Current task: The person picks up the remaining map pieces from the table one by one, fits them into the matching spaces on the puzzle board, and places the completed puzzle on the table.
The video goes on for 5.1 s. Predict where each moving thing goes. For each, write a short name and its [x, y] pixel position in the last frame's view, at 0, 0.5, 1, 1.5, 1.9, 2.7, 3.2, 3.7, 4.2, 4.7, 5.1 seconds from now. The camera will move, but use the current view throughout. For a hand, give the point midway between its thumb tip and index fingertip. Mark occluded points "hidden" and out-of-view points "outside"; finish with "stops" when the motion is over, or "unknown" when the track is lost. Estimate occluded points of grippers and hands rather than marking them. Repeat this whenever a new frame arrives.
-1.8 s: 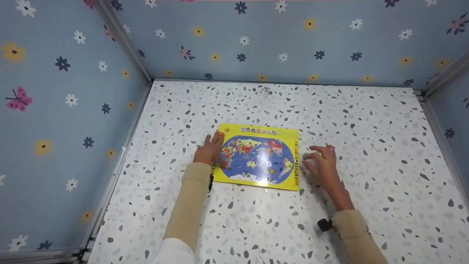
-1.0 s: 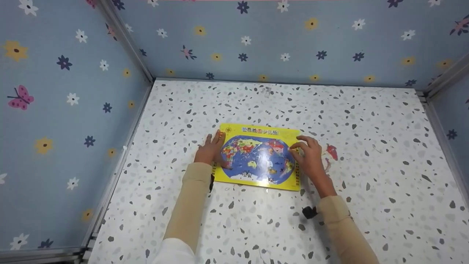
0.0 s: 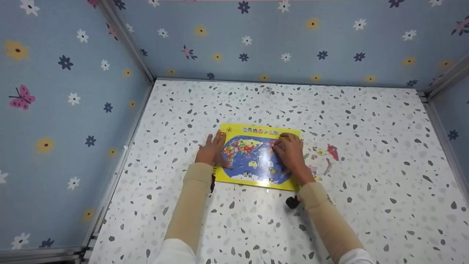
right hand: [269, 142] [264, 140] [263, 140] [263, 143] [260, 146] [274, 144] [287, 143] [297, 143] [309, 143] [321, 144] [330, 145]

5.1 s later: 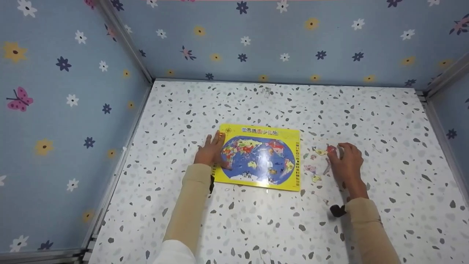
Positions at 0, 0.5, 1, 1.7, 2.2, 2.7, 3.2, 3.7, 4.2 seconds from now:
red map piece: [331, 150] [331, 149] [331, 148] [326, 146] [317, 143] [308, 140] [299, 140] [289, 143] [278, 146]
right hand: [329, 145] [328, 146] [329, 145] [322, 144] [313, 140] [304, 137] [295, 137] [286, 140] [276, 141]

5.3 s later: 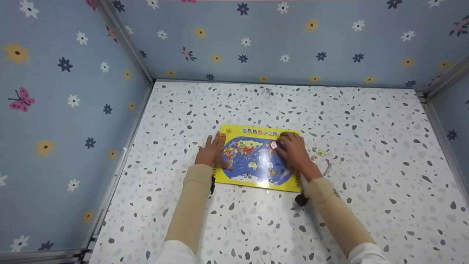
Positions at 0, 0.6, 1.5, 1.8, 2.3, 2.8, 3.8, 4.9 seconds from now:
right hand: [270, 141] [269, 141] [269, 142] [269, 142] [271, 143] [280, 146] [296, 149] [309, 158]

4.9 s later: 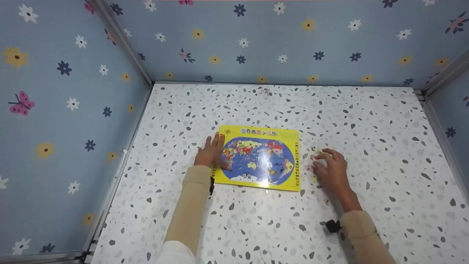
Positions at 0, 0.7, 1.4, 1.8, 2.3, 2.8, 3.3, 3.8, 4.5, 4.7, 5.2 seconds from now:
light pink map piece: [309, 169] [309, 169] [310, 168] [310, 168] [309, 167] [308, 163] [302, 158] [294, 155] [285, 154] [282, 153] [280, 152]
right hand: [308, 158] [308, 166] [308, 165] [309, 165] [308, 163] [306, 160] [300, 156] [295, 153] [284, 151] [282, 151] [279, 150]

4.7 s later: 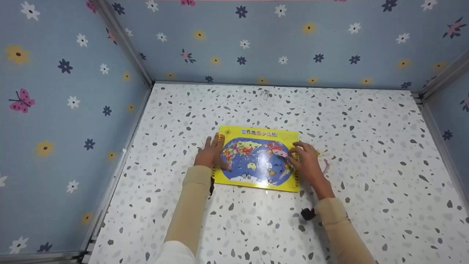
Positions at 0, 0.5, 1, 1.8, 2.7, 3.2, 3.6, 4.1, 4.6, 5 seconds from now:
right hand: [282, 152] [279, 151] [276, 149] [275, 149] [274, 149] [276, 150] [282, 151] [290, 153] [300, 154] [301, 154]

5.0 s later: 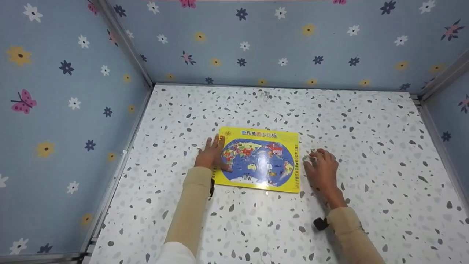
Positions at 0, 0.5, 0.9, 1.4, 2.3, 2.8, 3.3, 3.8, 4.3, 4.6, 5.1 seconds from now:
tiny brownish map piece: [306, 159] [306, 158] [305, 157] [300, 155] [284, 157] [280, 157] stops
right hand: [301, 155] [300, 154] [298, 153] [294, 152] [279, 154] [274, 155] stops

